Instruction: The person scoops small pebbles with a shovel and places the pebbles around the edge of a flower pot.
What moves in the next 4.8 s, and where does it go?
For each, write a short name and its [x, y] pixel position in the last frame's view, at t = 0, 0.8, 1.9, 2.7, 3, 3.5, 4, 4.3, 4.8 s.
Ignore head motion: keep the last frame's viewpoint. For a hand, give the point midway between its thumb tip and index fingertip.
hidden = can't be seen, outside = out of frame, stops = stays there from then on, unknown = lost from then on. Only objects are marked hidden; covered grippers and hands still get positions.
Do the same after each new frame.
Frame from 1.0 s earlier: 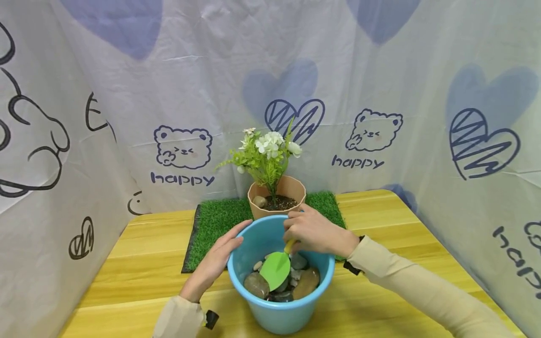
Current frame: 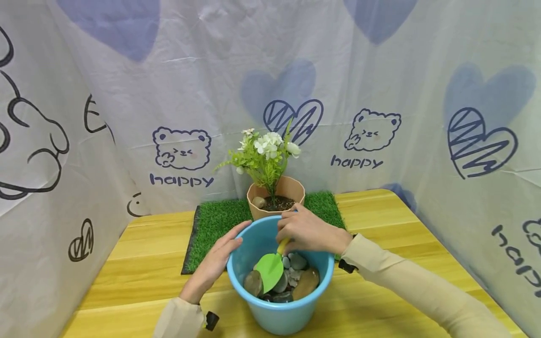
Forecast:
green shovel with yellow handle: [273, 266] [272, 257] [274, 252] [289, 237] stops
large brown pebble: [253, 283] [251, 274] [250, 268] [266, 248] stops
right hand: [278, 247] [279, 240] [281, 236] [296, 226] stops

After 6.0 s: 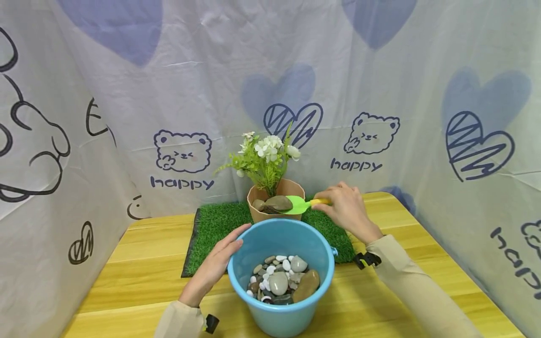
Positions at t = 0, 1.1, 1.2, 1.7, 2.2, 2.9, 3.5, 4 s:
green shovel with yellow handle: [300, 205] [306, 193] [306, 192] [300, 191] [294, 192] [291, 188] [293, 198] [288, 203]
large brown pebble: [278, 204] [288, 189] [288, 188] [289, 189] [287, 196] [287, 198] [286, 205] [286, 205]
right hand: [308, 202] [310, 193] [309, 193] [304, 187] [297, 191] [303, 184] [300, 191] [296, 197]

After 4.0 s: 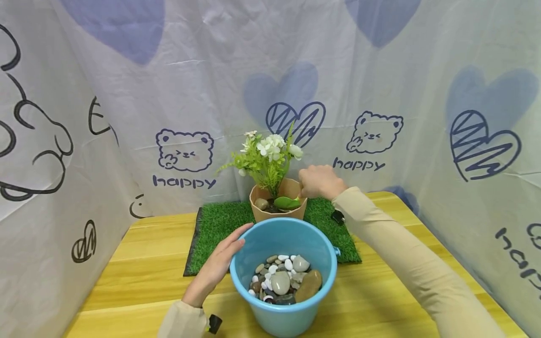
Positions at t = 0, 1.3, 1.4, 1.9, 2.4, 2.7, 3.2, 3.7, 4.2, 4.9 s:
green shovel with yellow handle: [291, 203] [294, 198] [294, 194] [295, 195] [296, 197] [294, 195] [295, 194] [288, 197] [282, 203] [279, 212]
right hand: [298, 196] [302, 194] [303, 192] [304, 193] [307, 199] [310, 197] [309, 201] [304, 204] [298, 209] [293, 214]

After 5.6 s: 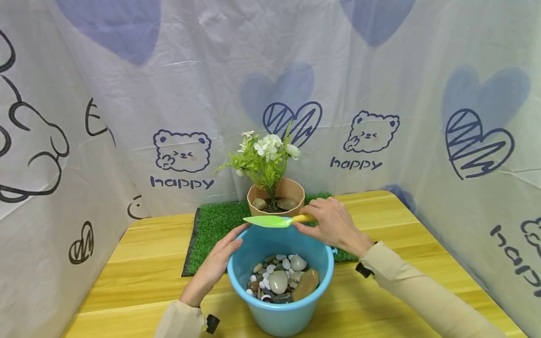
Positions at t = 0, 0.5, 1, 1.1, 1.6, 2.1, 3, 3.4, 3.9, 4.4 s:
green shovel with yellow handle: [276, 222] [279, 228] [285, 246] [287, 251] [302, 270] [301, 273] [281, 265] stops
smooth light gray pebble: [278, 282] [278, 282] [278, 282] [278, 282] [278, 282] [278, 281] [261, 270] [262, 270] stops
right hand: [294, 219] [298, 224] [301, 235] [304, 239] [315, 247] [308, 246] [297, 250] [298, 251] stops

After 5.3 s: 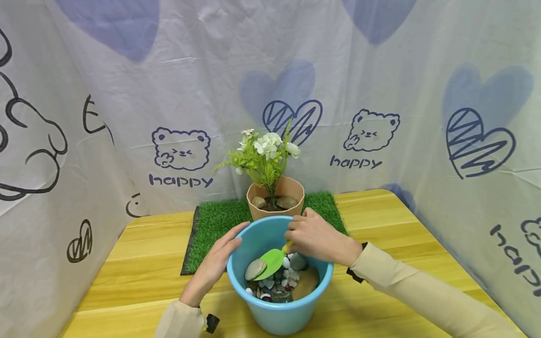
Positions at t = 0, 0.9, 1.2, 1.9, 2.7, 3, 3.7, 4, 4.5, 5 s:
green shovel with yellow handle: [274, 260] [273, 260] [273, 261] [273, 261] [272, 260] [272, 259] [272, 256] [272, 253] [281, 244] [288, 220]
smooth light gray pebble: [255, 269] [254, 273] [254, 274] [254, 273] [253, 272] [252, 271] [250, 267] [248, 260] [259, 249] [266, 221]
right hand: [285, 245] [282, 245] [282, 244] [282, 244] [281, 243] [282, 243] [283, 239] [284, 236] [294, 230] [300, 214]

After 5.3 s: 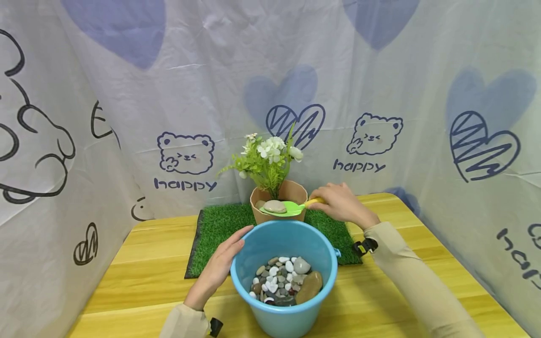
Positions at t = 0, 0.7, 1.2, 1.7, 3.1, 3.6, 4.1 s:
green shovel with yellow handle: [294, 208] [288, 203] [291, 205] [291, 202] [286, 196] stops
right hand: [304, 205] [296, 196] [296, 197] [294, 193] [293, 184] [296, 181] [297, 188]

